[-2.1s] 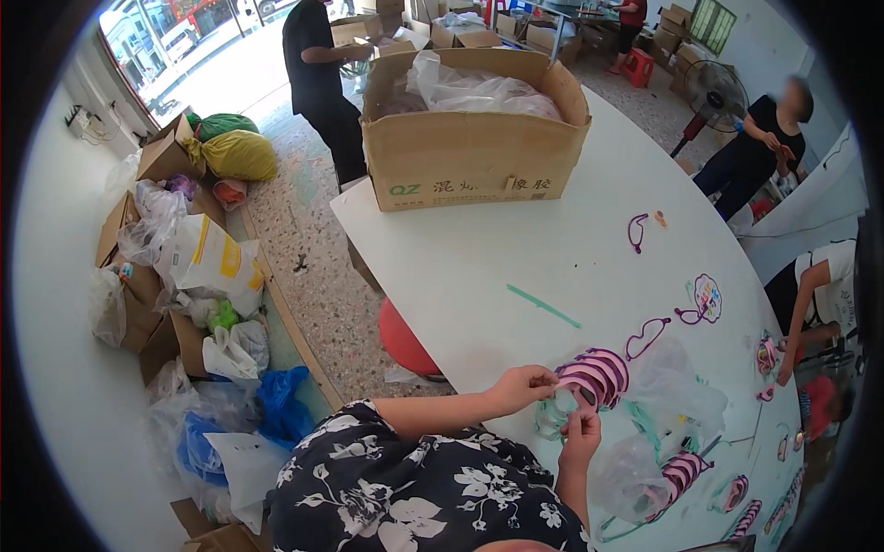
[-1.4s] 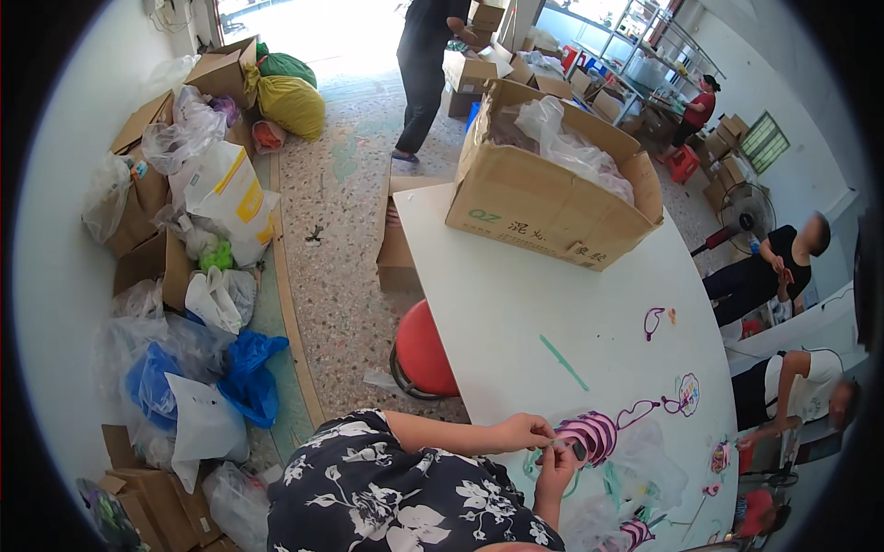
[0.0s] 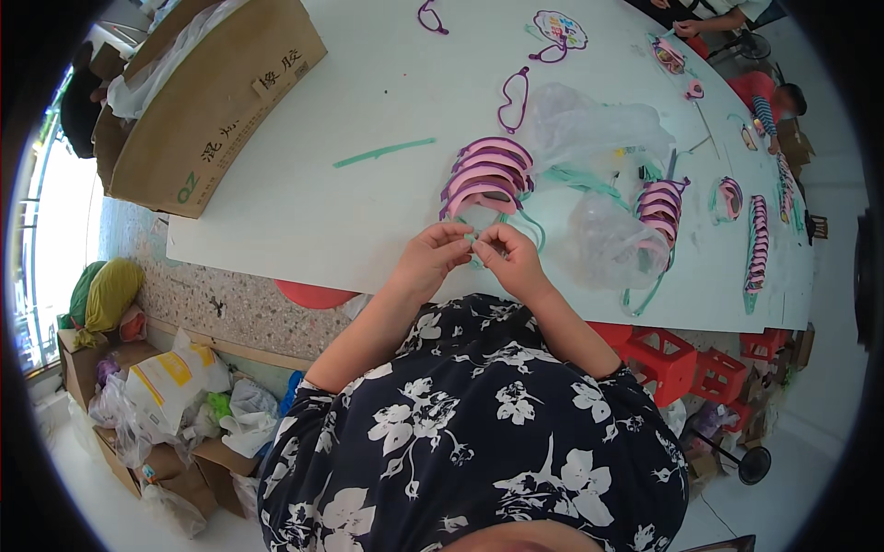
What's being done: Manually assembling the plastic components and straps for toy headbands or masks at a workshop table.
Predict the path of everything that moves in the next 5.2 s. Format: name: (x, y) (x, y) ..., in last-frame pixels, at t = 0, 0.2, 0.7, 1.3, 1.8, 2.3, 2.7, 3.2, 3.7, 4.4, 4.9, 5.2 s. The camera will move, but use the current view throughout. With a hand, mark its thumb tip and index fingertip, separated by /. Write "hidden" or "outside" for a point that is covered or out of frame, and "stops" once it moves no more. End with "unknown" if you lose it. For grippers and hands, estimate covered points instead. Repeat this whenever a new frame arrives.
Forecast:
teal goggle strap: (474, 239) (475, 243) (489, 246) (490, 237) (497, 234) (497, 229) (496, 234) (486, 232) (488, 231) (490, 237) (493, 234) (500, 242)
left hand: (463, 242)/(466, 228) (468, 250)/(470, 234) (479, 243)/(476, 241) (475, 227)/(473, 231) (483, 230)/(480, 227) (483, 221)/(481, 219) (487, 234)/(482, 222) (477, 226)/(470, 211) (467, 222)/(476, 214) (473, 228)/(482, 220) (483, 235)/(487, 228) (485, 234)/(485, 232)
right hand: (477, 249)/(482, 247) (478, 252)/(482, 250) (479, 252)/(485, 240) (485, 245)/(491, 230) (492, 245)/(495, 226) (491, 241)/(495, 221) (493, 243)/(490, 222) (497, 240)/(495, 227) (500, 242)/(503, 228) unknown

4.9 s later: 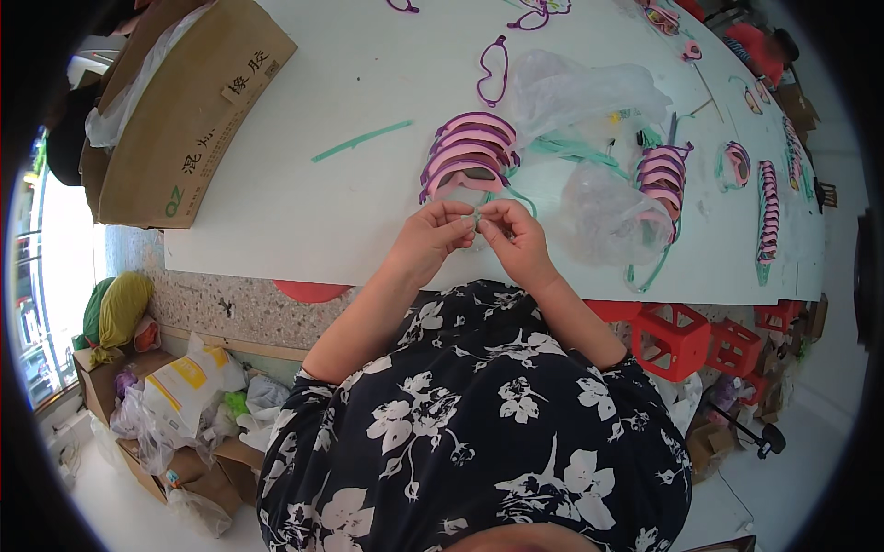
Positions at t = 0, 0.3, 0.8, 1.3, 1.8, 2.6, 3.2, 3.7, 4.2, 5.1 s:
teal goggle strap: (477, 215) (484, 224) (482, 219) (480, 212) (488, 211) (488, 221) (472, 236) (472, 255) (489, 230) (489, 217)
left hand: (465, 217)/(470, 210) (468, 217)/(468, 214) (460, 207)/(463, 212) (462, 206)/(466, 207) (481, 222)/(478, 213) (479, 223)/(477, 216) (459, 233)/(453, 212) (464, 265)/(460, 255) (436, 236)/(434, 226) (475, 221)/(474, 216)
right hand: (482, 227)/(485, 213) (478, 228)/(478, 209) (473, 226)/(477, 210) (482, 222)/(479, 203) (497, 210)/(488, 201) (481, 234)/(487, 222) (472, 247)/(472, 229) (476, 270)/(485, 253) (519, 245)/(518, 228) (505, 224)/(500, 215)

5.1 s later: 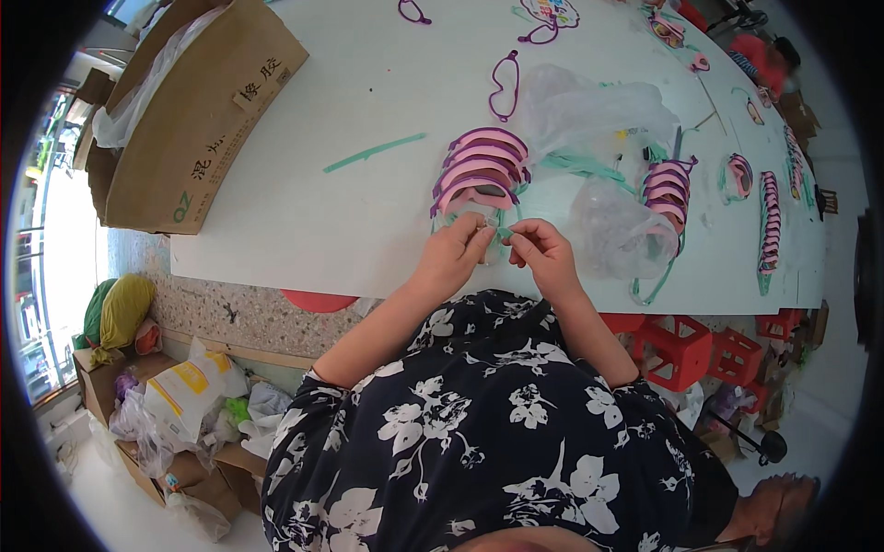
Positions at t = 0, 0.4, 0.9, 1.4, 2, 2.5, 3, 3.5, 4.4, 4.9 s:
left hand: (488, 237)/(486, 231) (496, 236)/(502, 222) (500, 234)/(509, 215) (498, 236)/(506, 225) (495, 234)/(502, 224) (497, 237)/(507, 227) (496, 238)/(505, 230) (492, 233)/(504, 226) (502, 251)/(504, 238) (501, 243)/(506, 232)
right hand: (517, 239)/(512, 231) (521, 236)/(517, 229) (526, 236)/(519, 231) (520, 238)/(515, 236) (519, 238)/(511, 238) (514, 237)/(508, 239) (513, 237)/(507, 238) (512, 237)/(508, 240) (513, 246)/(522, 256) (531, 231)/(523, 251)

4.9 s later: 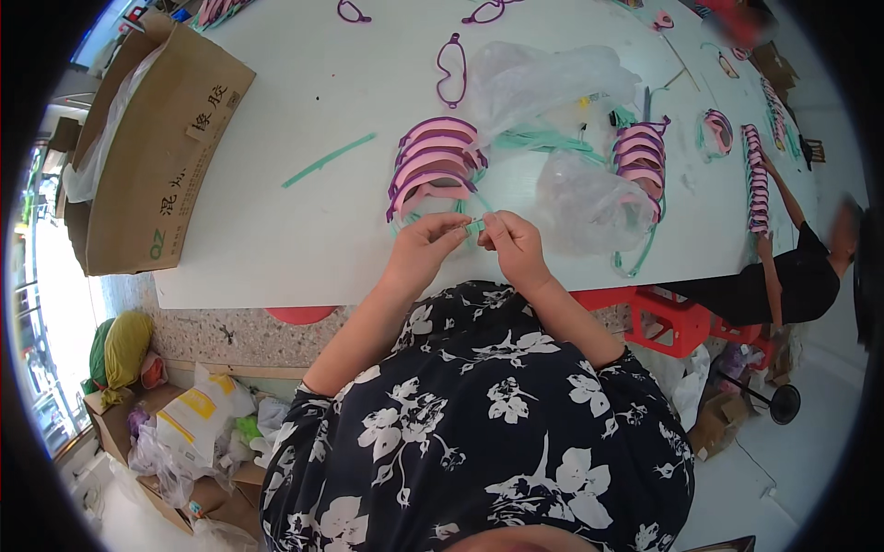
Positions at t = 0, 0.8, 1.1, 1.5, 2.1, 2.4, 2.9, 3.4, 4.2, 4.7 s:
left hand: (461, 233)/(466, 221) (462, 231)/(466, 219) (460, 239)/(462, 232) (456, 239)/(454, 240) (459, 241)/(457, 244) (458, 238)/(454, 238) (459, 229)/(458, 218) (464, 233)/(464, 220) (461, 237)/(462, 225) (474, 246)/(471, 229)
right hand: (490, 217)/(486, 238) (491, 213)/(487, 226) (476, 231)/(474, 221) (526, 174)/(529, 165) (527, 119)/(536, 117) (529, 118)/(534, 114) (493, 209)/(491, 192) (497, 222)/(489, 209) (480, 232)/(475, 222) (475, 226)/(478, 245)

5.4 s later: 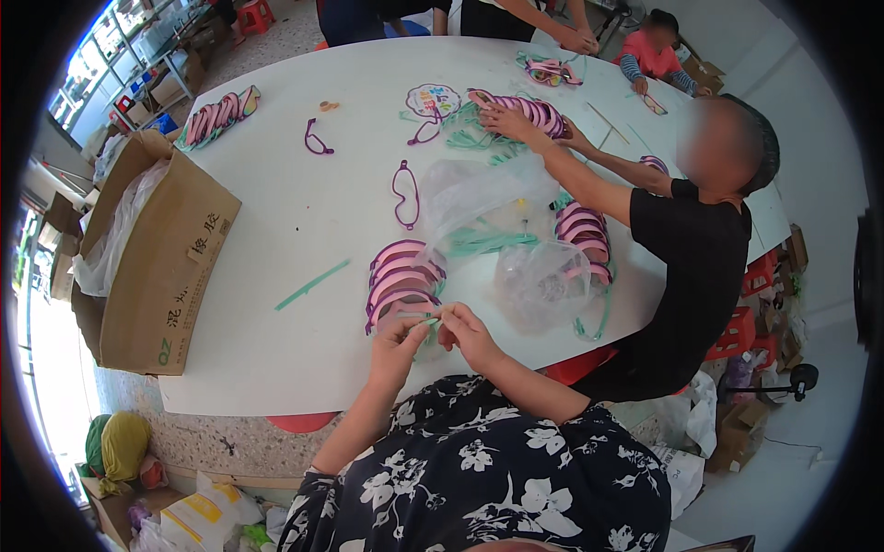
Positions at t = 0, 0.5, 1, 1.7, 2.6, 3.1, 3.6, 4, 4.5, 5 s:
stack of pink and purple goggles: (405, 282) (405, 282) (405, 282) (405, 282) (405, 282) (405, 282) (401, 278) (390, 296) (486, 355) (609, 334)
teal goggle strap: (432, 323) (418, 327) (419, 341) (424, 349) (427, 337) (444, 355) (415, 352) (403, 350) (465, 401) (583, 377)
left hand: (426, 330)/(426, 323) (413, 333)/(410, 327) (421, 354)/(414, 343) (426, 366)/(421, 363) (422, 342)/(413, 330) (438, 376)/(438, 364) (367, 307)/(357, 300) (359, 305)/(367, 304) (446, 342)/(450, 340) (578, 328)/(566, 320)
right hand: (439, 321)/(435, 322) (416, 345)/(420, 340) (423, 343)/(429, 353) (420, 348)/(424, 351) (426, 319)/(428, 320) (448, 355)/(446, 347) (410, 261)/(424, 249) (399, 290)/(414, 270) (491, 378)/(524, 343) (607, 360)/(628, 326)

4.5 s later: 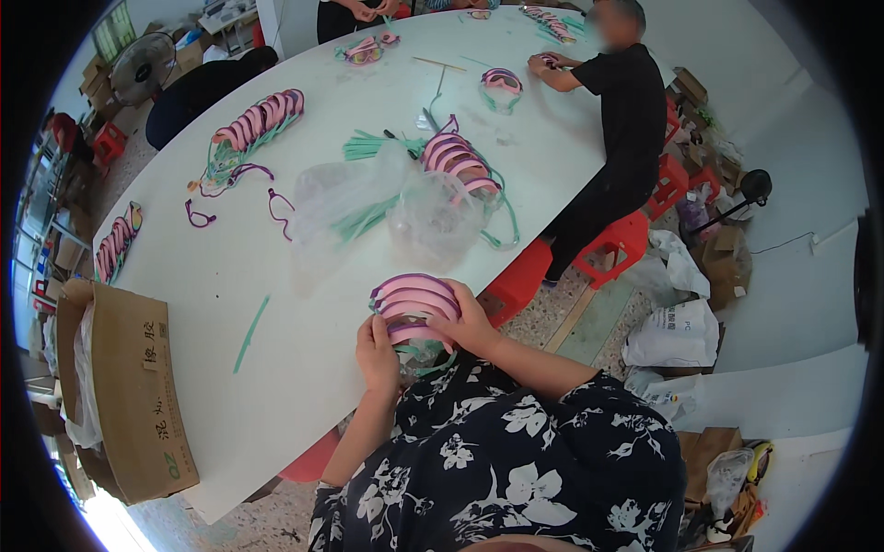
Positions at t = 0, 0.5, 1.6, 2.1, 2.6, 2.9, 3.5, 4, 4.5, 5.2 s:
stack of pink and purple goggles: (414, 309) (522, 234) (474, 164) stops
teal goggle strap: (425, 362) (523, 284) (512, 209) (523, 202) (523, 202) (523, 202) (523, 202) hidden hidden hidden
small clear plastic bag of buckles: (435, 225) (435, 225) (435, 225) (435, 225) (435, 225) (447, 210) (341, 333) (300, 374) (308, 369) (309, 360)
large translucent plastic bag: (345, 200) (345, 200) (345, 200) (345, 200) (345, 200) (345, 200) (345, 200) (345, 200) (314, 212) (298, 232)
left hand: (376, 317)/(382, 316) (490, 244)/(478, 244) (461, 190)/(462, 201) (470, 203)/(451, 208) (407, 233)/(386, 241) (427, 248)/(419, 241) (306, 377)/(300, 360) (278, 420)/(276, 411) (298, 401)/(293, 396) (304, 380)/(301, 376)
right hand: (428, 326)/(442, 280) (533, 255)/(538, 218) (489, 167)/(489, 140) (482, 175)/(481, 150) (457, 211)/(460, 181) (478, 184)/(469, 180) (382, 276)/(369, 275) (371, 253)/(375, 227) (337, 222)/(334, 219) (401, 232)/(397, 214)

